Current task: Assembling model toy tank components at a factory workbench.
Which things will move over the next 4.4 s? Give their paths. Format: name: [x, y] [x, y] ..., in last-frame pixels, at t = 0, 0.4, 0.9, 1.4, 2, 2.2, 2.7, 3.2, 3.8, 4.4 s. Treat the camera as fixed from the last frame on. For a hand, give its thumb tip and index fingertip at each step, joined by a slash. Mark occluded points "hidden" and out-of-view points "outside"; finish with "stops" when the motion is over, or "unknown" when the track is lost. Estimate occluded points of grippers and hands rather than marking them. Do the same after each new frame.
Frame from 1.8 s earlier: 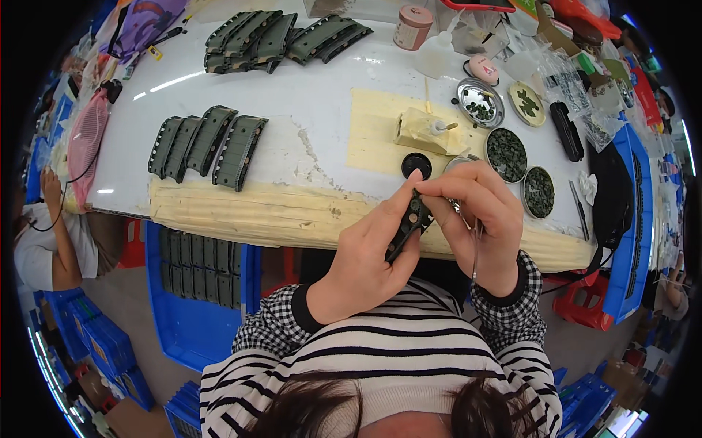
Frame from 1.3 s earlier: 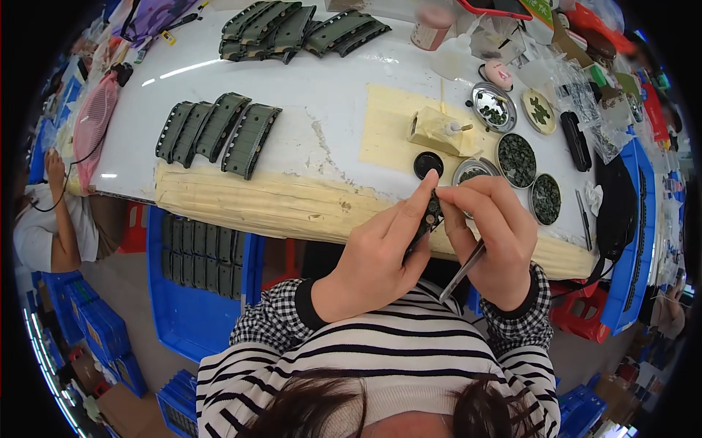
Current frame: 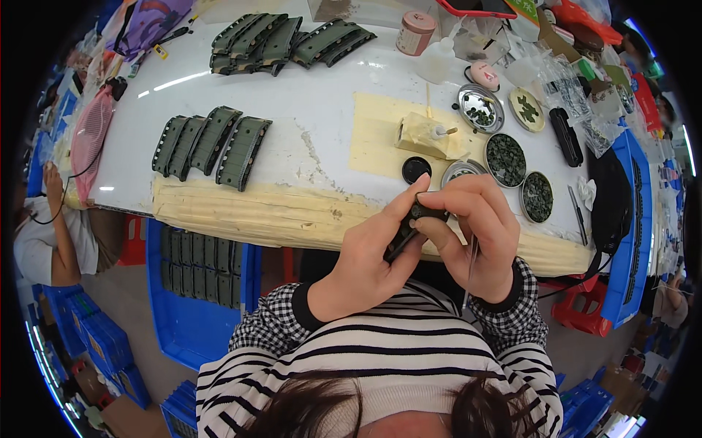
green camouflage tank hull: [412, 224] [389, 205] [399, 226] [400, 227] [404, 206] [403, 201] [397, 209] [398, 209] [405, 204] [407, 204]
metal tweezers: [472, 268] [480, 170] [526, 206] [521, 191] [516, 176] [469, 165] [515, 195] [511, 193] [457, 157] [458, 275]
thin glue applicator stick: [449, 131] [450, 132] [447, 164] [451, 152] [454, 139] [449, 129] [443, 170] [441, 171] [443, 130] [450, 127]
left hand: [411, 236]/[414, 175] [369, 177]/[401, 167] [384, 182]/[430, 176] [382, 183]/[430, 178] [363, 171]/[408, 153] [380, 181]/[394, 146] [409, 221]/[386, 154] [410, 222]/[386, 154] [371, 217]/[401, 181] [384, 226]/[402, 193]
right hand: [426, 222]/[436, 187] [455, 144]/[460, 125] [471, 159]/[469, 154] unknown

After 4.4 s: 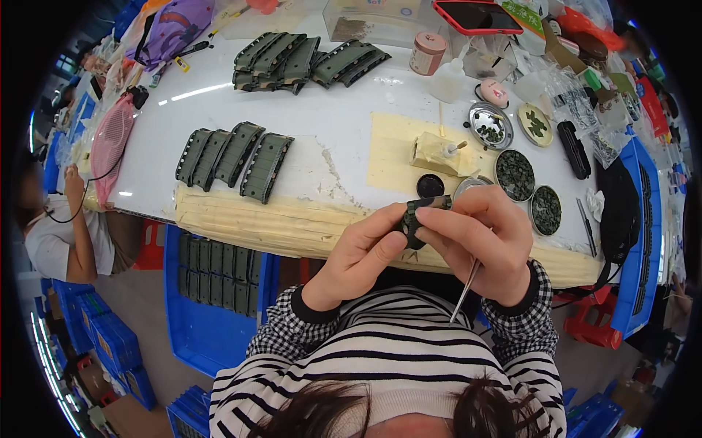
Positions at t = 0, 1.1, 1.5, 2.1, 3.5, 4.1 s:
green camouflage tank hull: [420, 219] [290, 162] [286, 177] stops
green camouflage tank hull: [364, 66] [364, 66] [372, 59] [366, 98] [400, 217] [426, 242]
green camouflage tank hull: [339, 62] [339, 62] [353, 53] [350, 89] [367, 95] [367, 95]
metal tweezers: [466, 285] [505, 261] [496, 266] [498, 266] [524, 214] [499, 233]
left hand: [399, 239]/[416, 208] [302, 168]/[285, 130] [368, 76]/[355, 39] [377, 117]/[346, 59] [398, 207]/[412, 198] [407, 210]/[422, 239]
right hand: [440, 238]/[430, 211] [468, 221]/[471, 203] [457, 233]/[459, 220] [462, 239]/[465, 226] [497, 206]/[488, 198] [468, 232]/[453, 227]

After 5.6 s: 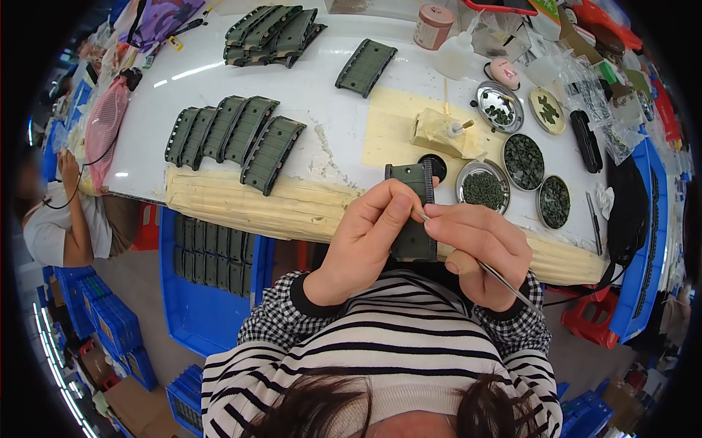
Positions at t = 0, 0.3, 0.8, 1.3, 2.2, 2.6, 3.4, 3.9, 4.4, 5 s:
green camouflage tank hull: [411, 211] [388, 197] [366, 194] [361, 191] [370, 193] [371, 193] [371, 193] [374, 196] stops
metal tweezers: [483, 266] [525, 213] [488, 189] [509, 209] [492, 232] [492, 233] [485, 246] [485, 270] stops
left hand: [402, 195]/[419, 215] [394, 195]/[385, 142] [359, 185]/[360, 150] [348, 176]/[354, 154] [360, 178]/[373, 155] [360, 178]/[375, 157] [363, 182]/[374, 159] [363, 184]/[379, 158] stops
right hand: [434, 256]/[434, 223] [494, 190]/[476, 181] [458, 176]/[452, 171] [480, 193]/[467, 184] [457, 224]/[442, 206] [452, 224]/[440, 207] [444, 235]/[437, 216] [437, 277]/[433, 239] [436, 268]/[434, 239] [435, 268]/[434, 237]

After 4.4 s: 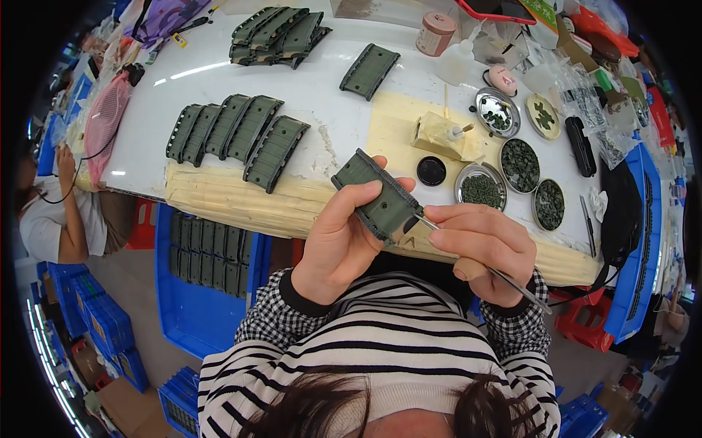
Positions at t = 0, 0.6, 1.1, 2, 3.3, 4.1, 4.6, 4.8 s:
green camouflage tank hull: [377, 196] [380, 196] [364, 168] [367, 162] [368, 166] [361, 157] [364, 168] [368, 169]
metal tweezers: [485, 263] [484, 263] [522, 249] [458, 275] [461, 265] [494, 262] [521, 196] [516, 194]
left hand: [366, 184]/[380, 159] [370, 183]/[384, 162] [347, 156]/[357, 122] [288, 134]/[362, 152] [289, 140]/[358, 148] [298, 131]/[380, 149] [377, 169]/[359, 126] [384, 175]/[358, 130]
right hand: [438, 265]/[436, 235] [436, 265]/[436, 234] [503, 243]/[478, 219] [416, 250]/[407, 214] [421, 223]/[414, 201] [441, 266]/[450, 207] [498, 183]/[494, 178] [491, 181]/[488, 176]

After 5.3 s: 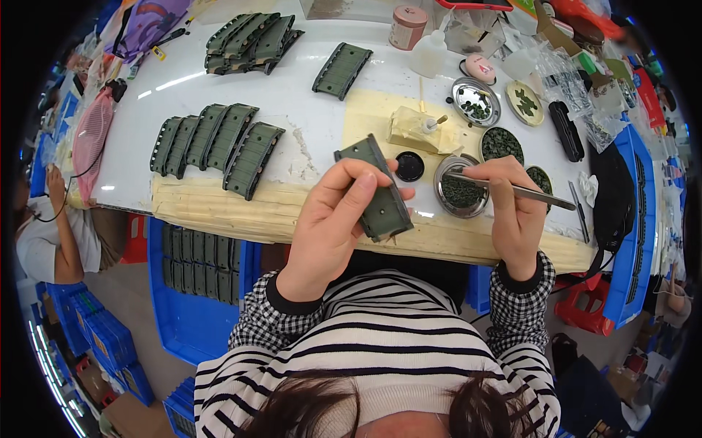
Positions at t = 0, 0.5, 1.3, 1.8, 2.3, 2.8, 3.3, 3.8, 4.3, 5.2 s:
green camouflage tank hull: [373, 188] [403, 218] [402, 216] [362, 179] [340, 179] [356, 182] [356, 182] [359, 182] [360, 182] [332, 112]
metal tweezers: [511, 189] [484, 229] [480, 237] [492, 193] [468, 183] [475, 243] [463, 247] [458, 259] [458, 257] [504, 246]
left hand: [368, 177]/[387, 176] [385, 182]/[402, 214] [386, 180]/[403, 213] [359, 176]/[358, 134] [330, 169]/[330, 142] [340, 163]/[352, 149] [344, 162]/[357, 152] [347, 163]/[358, 154] [349, 161]/[361, 149] [279, 111]/[343, 115]
right hand: [486, 177]/[471, 175] [443, 225]/[432, 205] [431, 240]/[425, 212] [460, 180]/[447, 175] [435, 173]/[432, 168] [440, 245]/[423, 224] [425, 237]/[410, 218] [418, 250]/[406, 226] [426, 262]/[417, 223] [508, 256]/[467, 211]

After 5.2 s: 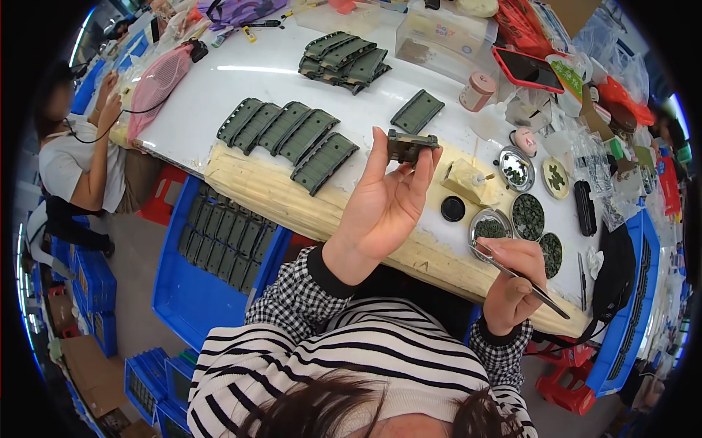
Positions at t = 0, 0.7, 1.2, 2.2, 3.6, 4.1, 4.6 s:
green camouflage tank hull: [410, 147] [413, 149] [430, 212] [436, 225] [447, 248] [438, 244] hidden
metal tweezers: [520, 280] [537, 272] [542, 215] [558, 236] [483, 286] [540, 279] [559, 255]
left hand: [369, 131]/[417, 152] [372, 136]/[419, 146] [430, 215]/[438, 179] [417, 226]/[424, 191] [438, 268]/[443, 241] [438, 262]/[441, 230] unknown
right hand: [523, 287]/[496, 251] [536, 251]/[512, 239] [534, 218]/[539, 213] [540, 228]/[542, 218] [484, 247]/[485, 225] [516, 246]/[525, 234] [549, 255]/[555, 253]

